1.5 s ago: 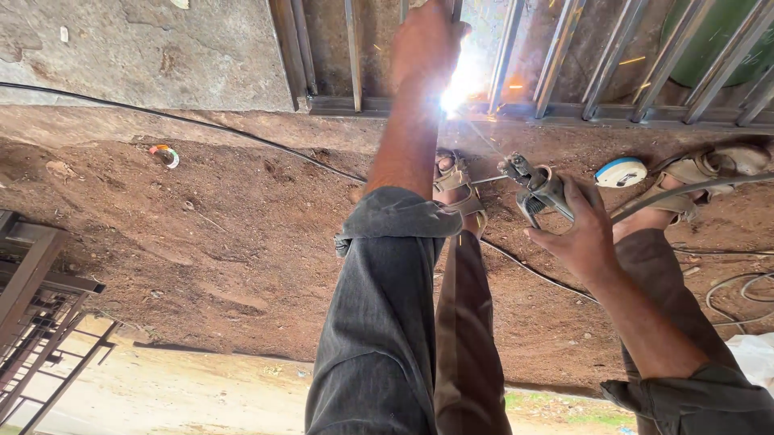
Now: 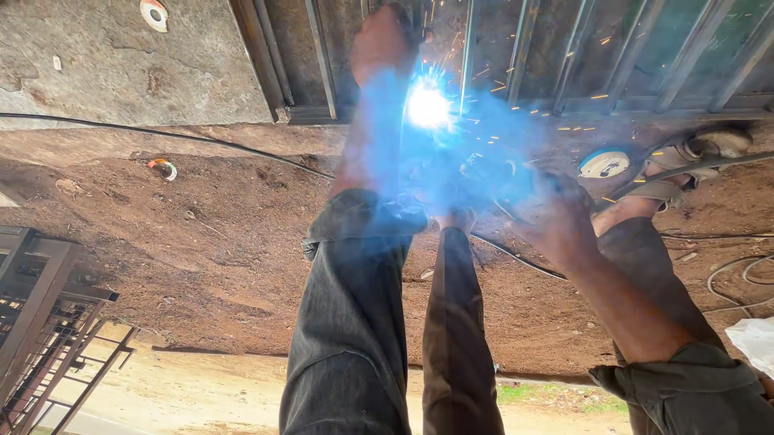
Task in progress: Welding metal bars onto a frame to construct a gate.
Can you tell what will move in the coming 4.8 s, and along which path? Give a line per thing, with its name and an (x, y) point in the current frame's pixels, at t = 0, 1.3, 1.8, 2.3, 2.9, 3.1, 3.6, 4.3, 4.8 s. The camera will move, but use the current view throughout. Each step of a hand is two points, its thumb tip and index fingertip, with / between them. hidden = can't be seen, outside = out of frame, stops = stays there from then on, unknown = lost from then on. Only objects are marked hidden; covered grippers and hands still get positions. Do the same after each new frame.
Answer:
welding electrode holder with rod: (527, 191) (513, 164) (497, 156) (492, 160) (488, 163) (487, 163) (484, 160) (489, 155) (484, 137)
left hand: (427, 37)/(403, 30) (406, 59)/(383, 55) (399, 58)/(378, 51) (379, 51)/(377, 49) (390, 62)/(374, 47) (384, 63)/(372, 47) (382, 64)/(372, 54) (339, 27)/(317, 28) (380, 24)/(358, 16)
right hand: (512, 226)/(531, 164) (511, 213)/(534, 146) (494, 202)/(514, 137) (494, 202)/(498, 142) (491, 199)/(497, 147) (491, 200)/(495, 149) (497, 203)/(490, 142) (498, 204)/(502, 136) (498, 190)/(493, 119)

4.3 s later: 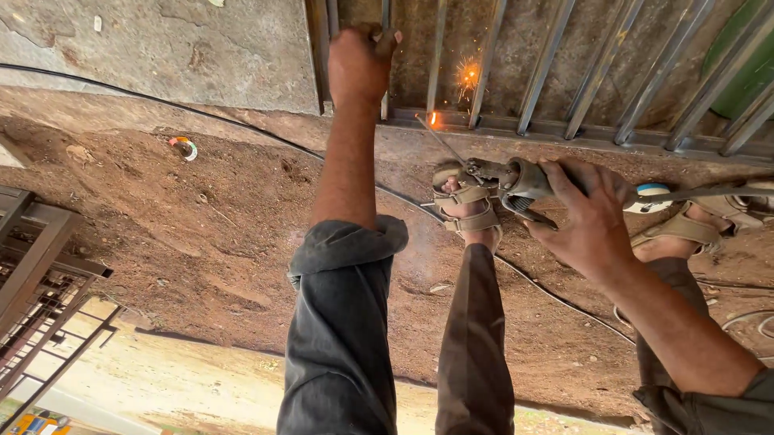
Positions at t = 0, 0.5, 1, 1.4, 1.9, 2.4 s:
welding electrode holder with rod: (527, 181) (523, 162) (520, 156) (511, 158) (505, 172) (501, 171)
left hand: (395, 32)/(372, 29) (432, 34)/(410, 23) (437, 31)/(418, 15) (434, 30)/(417, 15) (423, 30)/(404, 17) (419, 35)/(406, 29)
right hand: (528, 230)/(545, 164) (529, 216)/(537, 146) (525, 209)/(533, 140) (514, 209)/(522, 142) (510, 205)/(516, 160) (509, 202)/(511, 162)

